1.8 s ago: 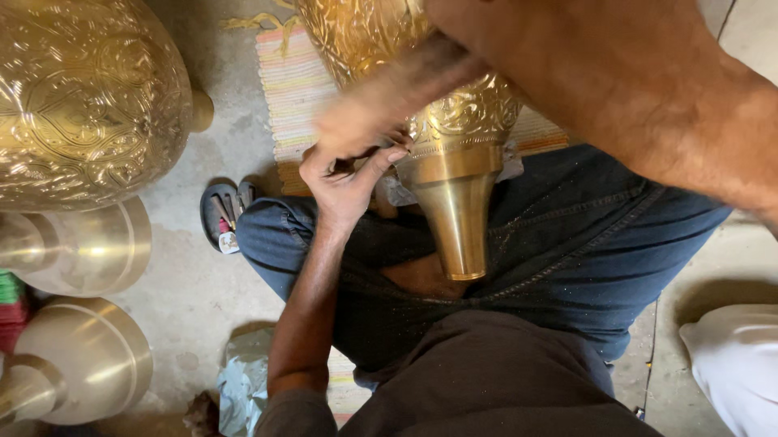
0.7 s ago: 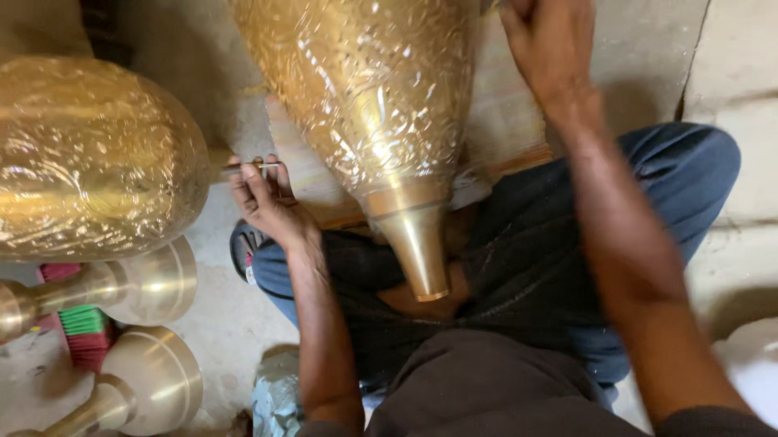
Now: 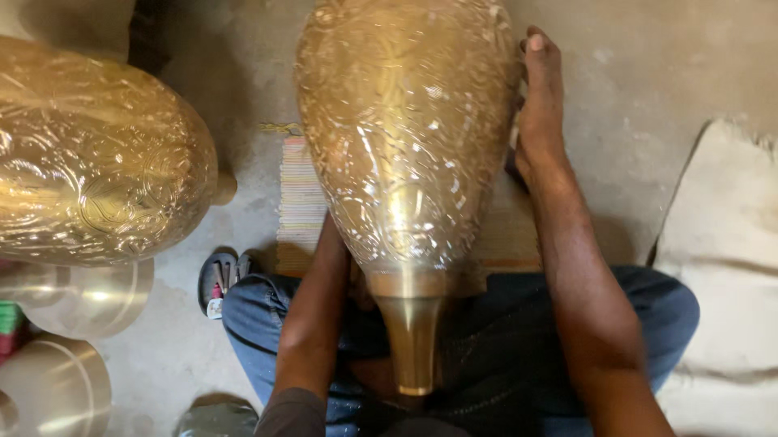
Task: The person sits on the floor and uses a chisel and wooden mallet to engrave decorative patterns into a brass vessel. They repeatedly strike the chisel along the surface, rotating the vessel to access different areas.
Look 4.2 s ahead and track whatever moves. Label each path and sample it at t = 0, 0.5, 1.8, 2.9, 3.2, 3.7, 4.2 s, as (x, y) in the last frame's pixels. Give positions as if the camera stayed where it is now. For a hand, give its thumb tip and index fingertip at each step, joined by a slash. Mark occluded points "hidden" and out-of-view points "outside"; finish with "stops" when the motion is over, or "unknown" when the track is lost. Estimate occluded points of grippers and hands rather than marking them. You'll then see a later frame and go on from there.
large engraved brass vase: (407, 140) (404, 132) (407, 156) (410, 152) (409, 148) (408, 169) (408, 169)
wooden block mallet: (517, 170) hidden (527, 172) hidden hidden (540, 144) (532, 201)
small metal chisel: hidden hidden (299, 143) (308, 151) (290, 138) (437, 230) (444, 232)
left hand: (380, 125)/(393, 128) (329, 104)/(345, 107) (322, 157)/(310, 145) (312, 127)/(321, 126) (291, 126)/(287, 114) (437, 248)/(434, 220) (443, 252)/(441, 221)
right hand: (538, 37)/(532, 21) (544, 65)/(520, 43) (508, 151)/(540, 126) (525, 61)/(470, 42) (515, 85)/(503, 59) (521, 134)/(564, 106) (531, 222)/(543, 182)

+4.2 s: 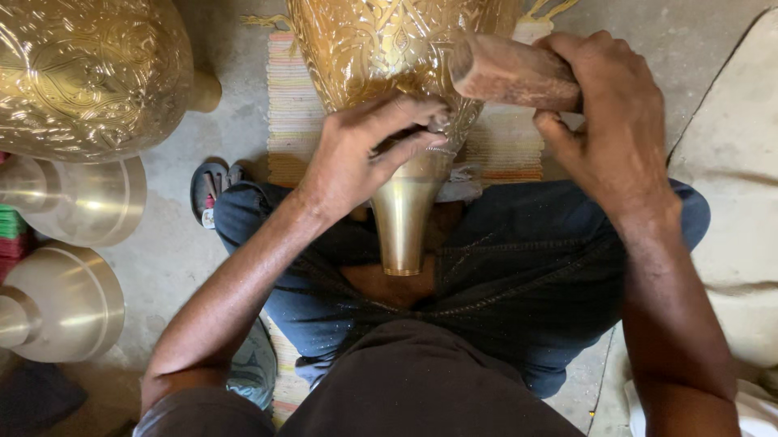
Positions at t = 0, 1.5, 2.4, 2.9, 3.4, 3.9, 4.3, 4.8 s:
wooden block mallet: (541, 78) (554, 87) (547, 91) (542, 86) (542, 67) (577, 30) (532, 73) (540, 59)
left hand: (436, 146)/(435, 109) (437, 144)/(439, 101) (433, 144)/(437, 101) (430, 143)/(434, 102) (427, 145)/(424, 107) (424, 146)/(425, 102) (421, 145)/(423, 104) (419, 148)/(417, 106)
right hand: (537, 113)/(557, 55) (546, 97)/(566, 71) (555, 94)/(566, 77) (558, 99)/(565, 84) (529, 92)/(548, 73) (541, 83)/(546, 71) (537, 83)/(544, 58) (536, 86)/(551, 62)

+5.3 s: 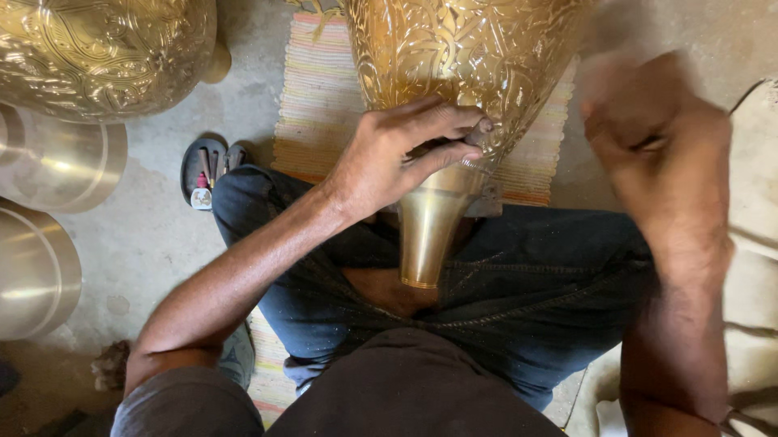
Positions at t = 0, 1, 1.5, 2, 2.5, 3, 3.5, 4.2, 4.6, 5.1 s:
wooden block mallet: (626, 79) (579, 120) (580, 114) (585, 103) (584, 96) (601, 76) (620, 52) (612, 52) (587, 86) (601, 60)
small metal chisel: (480, 134) (469, 138) (470, 135) (472, 132) (473, 126) (471, 129) (470, 126) (469, 127) (470, 125) (461, 126)
left hand: (469, 163)/(478, 125) (464, 160)/(469, 124) (464, 157)/(469, 120) (466, 160)/(473, 122) (463, 157)/(467, 119) (462, 156)/(464, 118) (461, 156)/(465, 117) (461, 155)/(463, 119) (459, 153)/(461, 120) (455, 154)/(454, 115)
right hand: (602, 120)/(611, 113) (603, 120)/(615, 109) (603, 121)/(605, 100) (606, 121)/(620, 100) (596, 112)/(612, 96) (593, 116)/(606, 91) (601, 121)/(609, 105) (603, 116)/(611, 91) (590, 112)/(610, 88) (597, 118)/(603, 102)

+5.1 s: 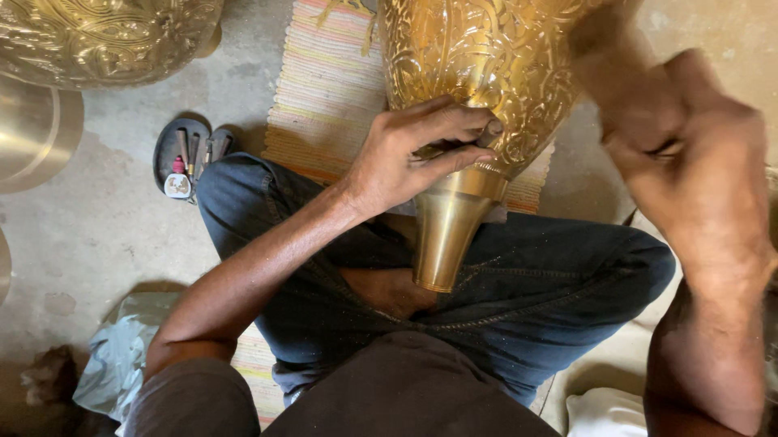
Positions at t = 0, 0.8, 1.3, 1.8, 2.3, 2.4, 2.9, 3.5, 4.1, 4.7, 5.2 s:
wooden block mallet: (632, 85) (587, 121) (584, 118) (579, 115) (586, 104) (570, 121) (568, 121) (584, 85) (570, 96) (547, 111) (541, 108)
small metal chisel: (490, 134) (478, 139) (473, 142) (469, 139) (472, 132) (465, 141) (459, 143) (463, 135) (458, 137) (451, 143) (446, 145)
left hand: (479, 161)/(484, 121) (473, 159)/(476, 120) (466, 157)/(469, 121) (466, 157)/(468, 126) (461, 156)/(463, 123) (463, 155)/(463, 130) (459, 152)/(461, 124) (456, 154)/(457, 126) (451, 158)/(451, 122) (448, 157)/(444, 129) (445, 157)/(444, 132)
right hand: (620, 139)/(631, 124) (616, 136)/(628, 116) (620, 133)/(637, 102) (600, 129)/(625, 90) (596, 127)/(624, 93) (609, 130)/(623, 94) (597, 137)/(607, 94) (605, 118)/(613, 95) (600, 123)/(616, 95) (576, 111)/(592, 71) (578, 114)/(590, 80)

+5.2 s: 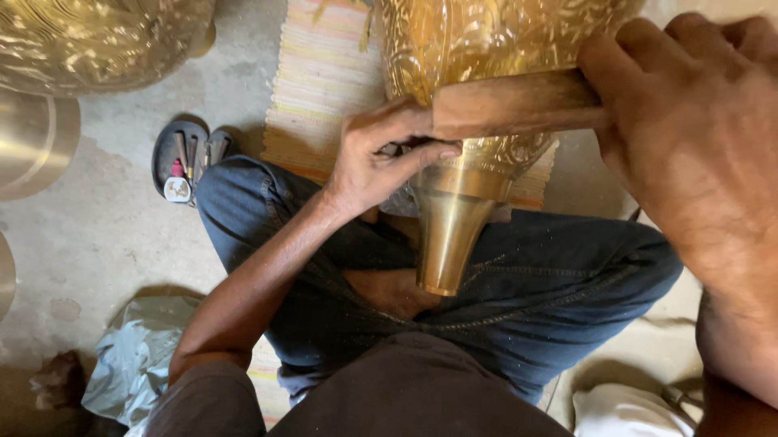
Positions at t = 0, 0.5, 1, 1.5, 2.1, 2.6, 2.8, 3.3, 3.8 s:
wooden block mallet: (547, 103) (539, 102) (539, 82) (545, 51) (521, 83) (501, 85) (502, 89) (499, 81) (494, 55)
small metal chisel: (447, 142) (440, 142) (442, 134) (436, 130) (435, 140) (431, 141) (432, 143) (428, 138) (424, 135)
left hand: (446, 154)/(445, 129) (441, 153)/(439, 128) (439, 155)/(438, 122) (433, 152)/(430, 120) (431, 154)/(429, 129) (429, 155)/(428, 127) (426, 157)/(424, 131) (428, 156)/(426, 127) (425, 156)/(417, 124)
right hand: (586, 109)/(599, 73) (590, 114)/(608, 78) (576, 96)/(600, 65) (590, 84)/(593, 51) (565, 81)/(568, 50) (543, 98)/(560, 55) (553, 83)/(558, 51) (554, 82)/(562, 48) (533, 88)/(538, 44)

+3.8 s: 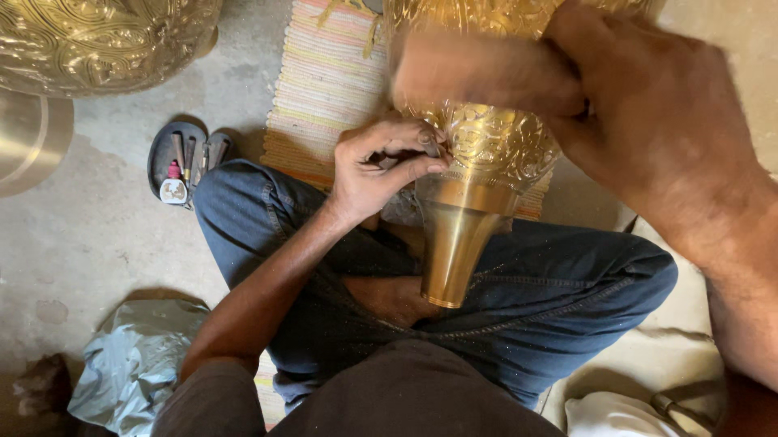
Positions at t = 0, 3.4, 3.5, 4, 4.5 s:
wooden block mallet: (511, 73) (616, 81) (594, 94) (662, 116) (628, 149)
small metal chisel: (433, 146) hidden outside (520, 145) (521, 146)
right hand: (548, 107)/(556, 65) (604, 51)/(643, 28) (580, 94)/(634, 74) (624, 126)/(708, 91) (638, 149)/(663, 112)

